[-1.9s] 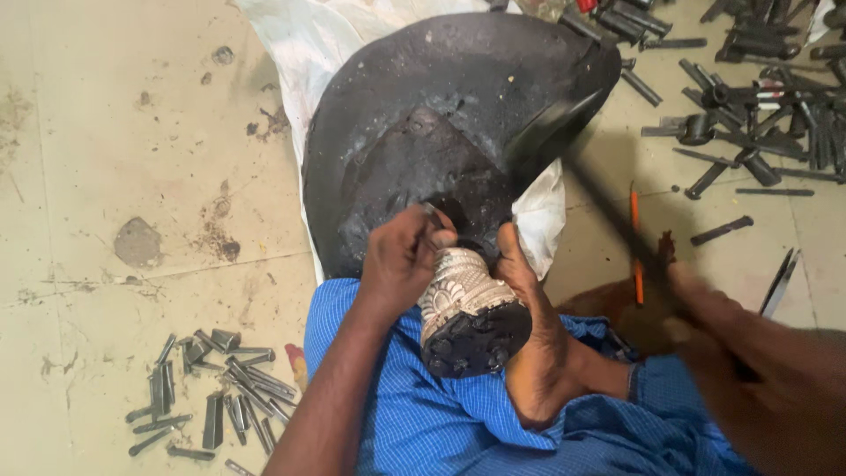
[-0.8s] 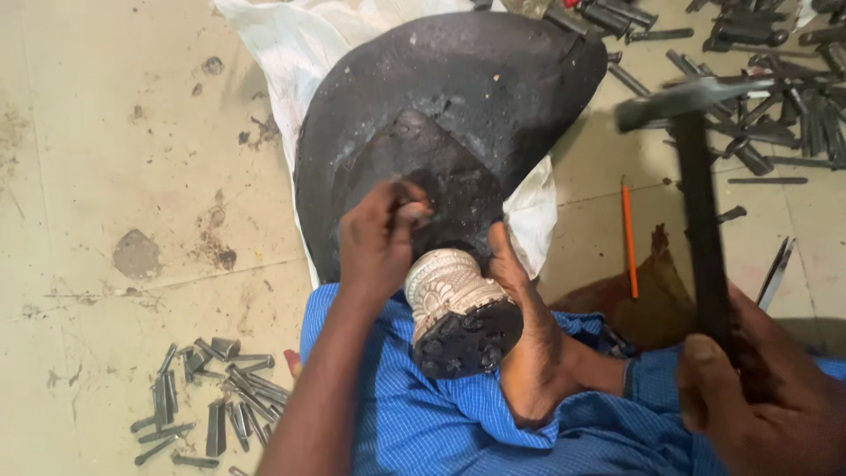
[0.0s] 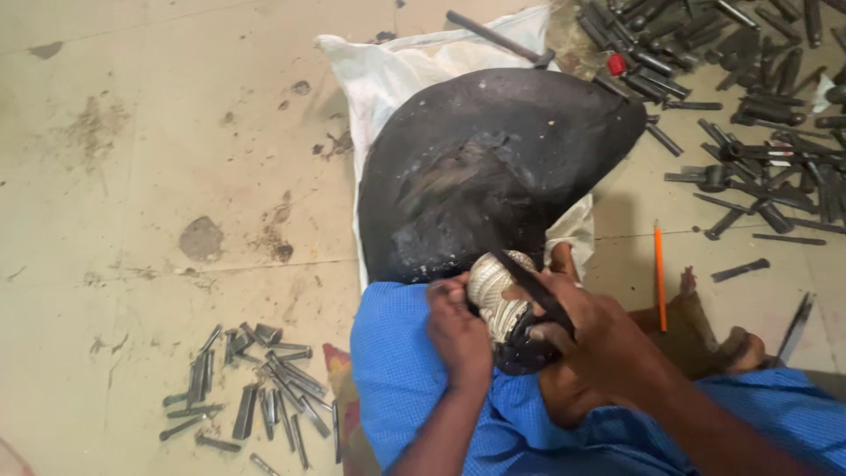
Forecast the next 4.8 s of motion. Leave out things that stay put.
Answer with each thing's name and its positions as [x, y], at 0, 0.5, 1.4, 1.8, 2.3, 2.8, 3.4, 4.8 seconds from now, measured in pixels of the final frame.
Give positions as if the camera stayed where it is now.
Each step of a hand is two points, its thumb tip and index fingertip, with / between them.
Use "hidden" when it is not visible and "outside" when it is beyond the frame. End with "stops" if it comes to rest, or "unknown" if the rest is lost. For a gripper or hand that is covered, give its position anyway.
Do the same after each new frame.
hammer with dark handle: [535, 291] [584, 223] [638, 212] [582, 212] [681, 42] [676, 182] [793, 58] [790, 176]
small steel chasing punch: [464, 224] [467, 228] [487, 239] [489, 237] [489, 236] [496, 234] [511, 230] [497, 236]
left hand: [445, 283]/[448, 281] [475, 247]/[471, 231] [499, 243]/[495, 238] [497, 244]/[495, 239] [495, 245]/[495, 240] [493, 252]/[500, 238] [504, 246]/[506, 239] [498, 245]/[497, 235]
right hand: [535, 336]/[531, 281] [526, 321]/[549, 296] [724, 302]/[720, 243] [717, 302]/[670, 235] [698, 278]/[652, 211] [798, 284]/[797, 222] [804, 298]/[809, 243] outside

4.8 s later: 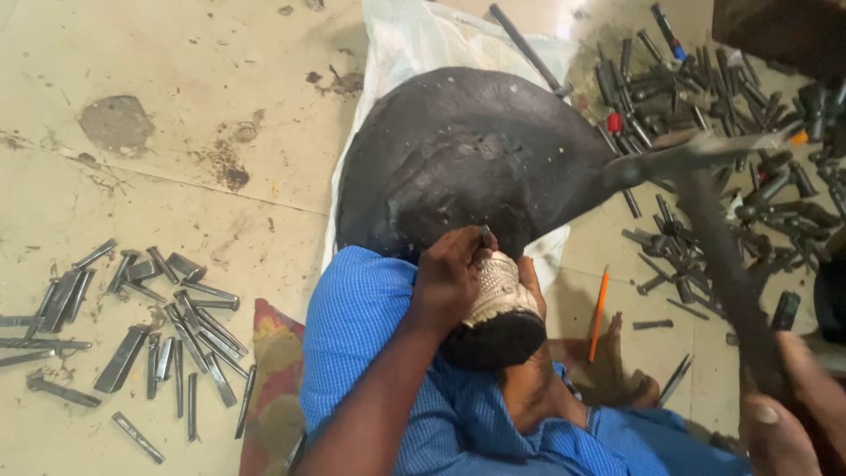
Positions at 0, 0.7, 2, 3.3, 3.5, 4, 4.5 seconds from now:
hammer with dark handle: [727, 264] [802, 319] [620, 274] [680, 283] [665, 282] [799, 289] [541, 284]
small steel chasing punch: [484, 239] [489, 236] [485, 240] [473, 220] [477, 232] [478, 240] [480, 242]
left hand: [480, 249]/[486, 239] [463, 260]/[480, 245] [480, 253]/[485, 238] [470, 232]/[479, 231] [474, 246]/[481, 239] [468, 254]/[482, 243] [466, 260]/[484, 237]
right hand: [748, 387]/[775, 337] [686, 397]/[698, 352] [679, 370]/[677, 320] [671, 398]/[690, 346] [684, 405]/[700, 354] [706, 388]/[707, 365] [664, 394]/[665, 358]

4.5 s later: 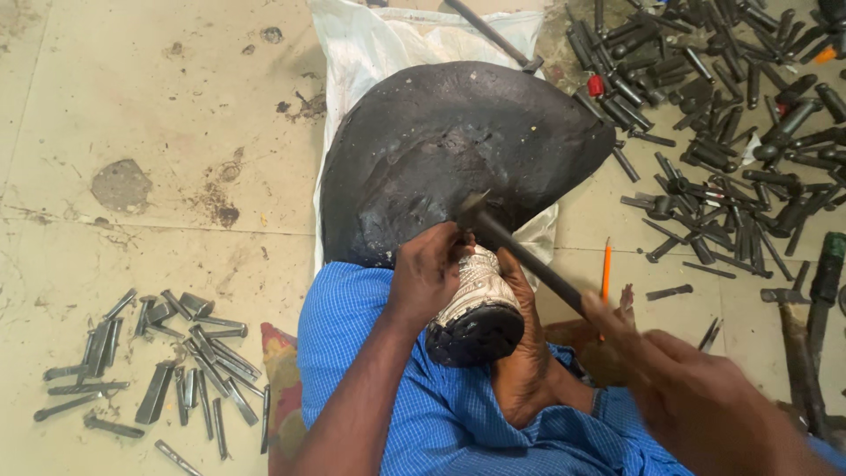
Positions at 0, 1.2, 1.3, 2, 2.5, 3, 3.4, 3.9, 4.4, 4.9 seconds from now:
hammer with dark handle: [535, 267] [573, 279] [576, 280] [751, 228] [668, 248] [643, 306] [625, 273] [645, 283] [648, 286] [651, 290]
small steel chasing punch: [464, 235] [482, 237] [476, 233] [469, 234] [462, 228] [481, 234] [488, 238] [475, 227] stops
left hand: [454, 255]/[466, 230] [466, 253]/[475, 232] [468, 249]/[472, 233] [457, 251]/[466, 236] [467, 242]/[465, 236] [468, 247]/[471, 242] [463, 253]/[474, 243] [475, 243]/[468, 232] [468, 248]/[474, 231] [473, 241]/[475, 232]
right hand: [676, 365]/[674, 326] [639, 384]/[642, 331] [645, 383]/[649, 330] [697, 389]/[713, 336] [690, 390]/[704, 339] [676, 415]/[688, 370] [639, 404]/[650, 351] [675, 396]/[686, 346] [659, 397]/[671, 347] [680, 407]/[692, 361]

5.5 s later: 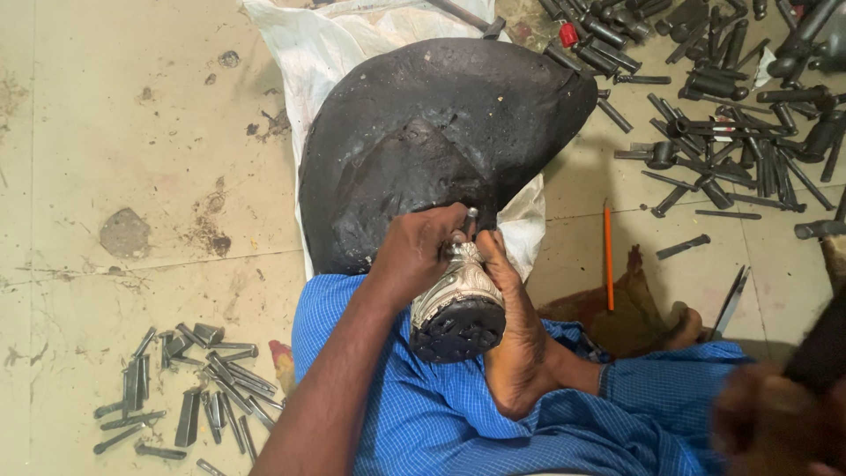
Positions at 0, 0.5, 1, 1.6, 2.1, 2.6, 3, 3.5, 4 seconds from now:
hammer with dark handle: [822, 337] [672, 251] [664, 260] [656, 270] [681, 247] [721, 240] [633, 288] [590, 315] hidden
small steel chasing punch: [471, 222] [451, 216] [459, 221] [476, 219] [479, 220] [484, 223] [358, 206] hidden hidden
left hand: [455, 244]/[456, 235] [459, 234]/[451, 223] [455, 240]/[454, 223] [455, 243]/[463, 225] [452, 242]/[461, 229] [455, 247]/[464, 229] [351, 212]/[350, 207] [325, 401]/[319, 398] [362, 397]/[353, 387]
right hand: [637, 376]/[639, 319] [693, 375]/[706, 322] [483, 305]/[503, 245] [687, 390]/[697, 333] [687, 384]/[687, 341] [663, 365]/[685, 314] [656, 377]/[660, 334] [638, 368]/[639, 321] [460, 334]/[465, 257]

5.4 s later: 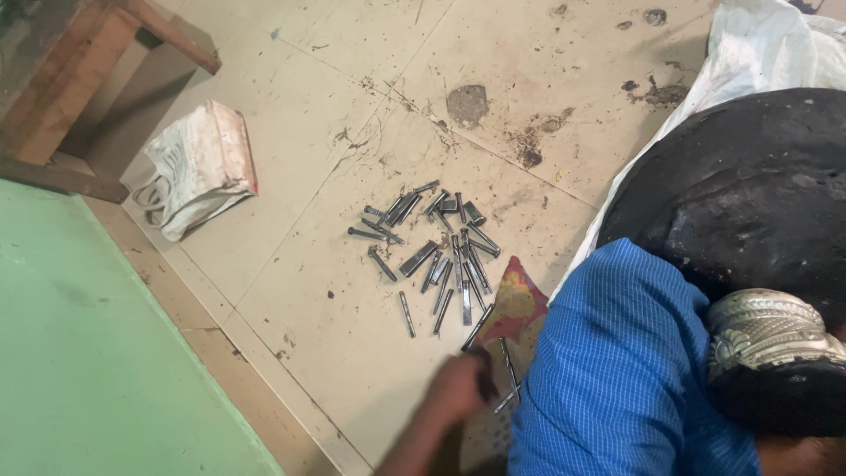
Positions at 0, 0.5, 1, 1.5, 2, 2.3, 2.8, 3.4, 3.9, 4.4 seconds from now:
hammer with dark handle: hidden [831, 467] outside outside outside outside outside outside outside outside
small steel chasing punch: hidden hidden [486, 300] [762, 292] [797, 316] [802, 318] [803, 318] [798, 315] stops
left hand: [482, 376]/[480, 370] [465, 387]/[465, 380] [518, 331]/[513, 314] [764, 305]/[779, 292] [782, 324]/[801, 306] [780, 327]/[805, 307] [777, 327]/[807, 307] [776, 327]/[803, 304] [764, 324]/[800, 305] [763, 322]/[804, 299]

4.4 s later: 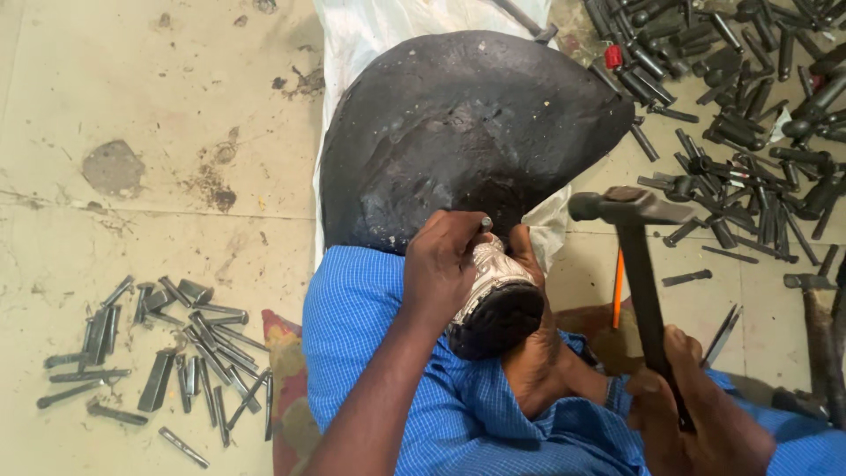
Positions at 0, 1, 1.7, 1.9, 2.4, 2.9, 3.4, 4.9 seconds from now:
hammer with dark handle: [644, 291] [549, 296] [547, 291] [575, 293] [608, 299] [577, 295] [601, 295] [681, 294]
small steel chasing punch: [484, 227] [481, 240] [480, 242] [487, 233] [486, 230] [487, 235] [490, 236] [410, 242]
left hand: [473, 246]/[482, 219] [471, 248]/[486, 223] [466, 249]/[484, 225] [465, 248]/[482, 221] [469, 243]/[484, 221] [472, 252]/[486, 226] [476, 256]/[488, 230] [436, 234]/[434, 229]
right hand: [648, 380]/[669, 335] [591, 380]/[604, 337] [591, 378]/[595, 333] [592, 376]/[599, 336] [620, 382]/[636, 341] [597, 383]/[610, 336] [614, 375]/[627, 335] [665, 385]/[695, 337]

